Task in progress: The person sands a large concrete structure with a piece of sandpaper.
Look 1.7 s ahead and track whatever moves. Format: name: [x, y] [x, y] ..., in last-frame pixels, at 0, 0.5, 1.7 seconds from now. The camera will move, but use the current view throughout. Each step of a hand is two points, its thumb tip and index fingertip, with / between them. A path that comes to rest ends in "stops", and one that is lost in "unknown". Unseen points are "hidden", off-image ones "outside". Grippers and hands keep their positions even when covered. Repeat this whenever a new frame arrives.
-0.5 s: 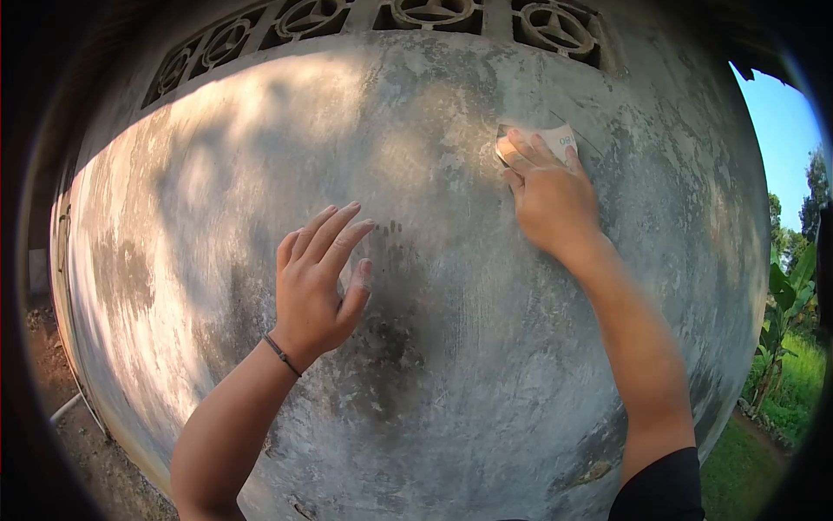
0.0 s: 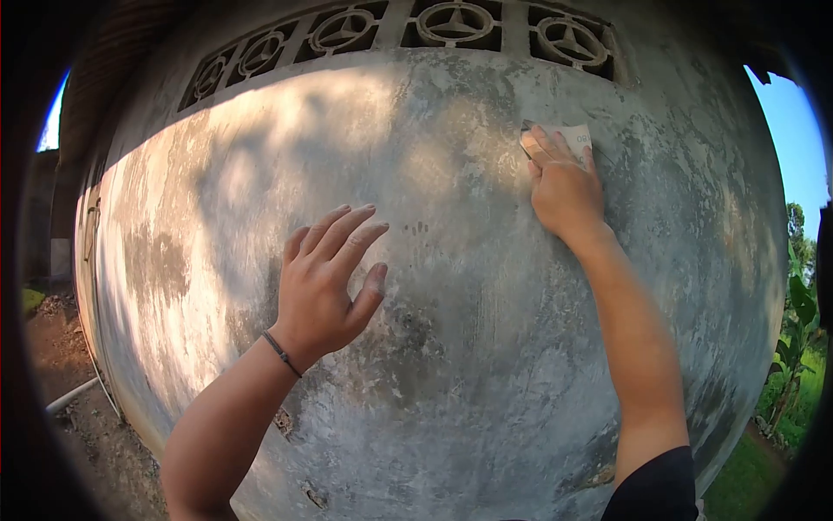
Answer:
folded piece of sandpaper: [557, 143] [521, 117] [479, 64]
left hand: [375, 270]/[380, 229] [369, 218]/[367, 176] [392, 186]/[387, 146]
right hand: [536, 161]/[529, 135] [492, 120]/[497, 104] [453, 74]/[461, 70]

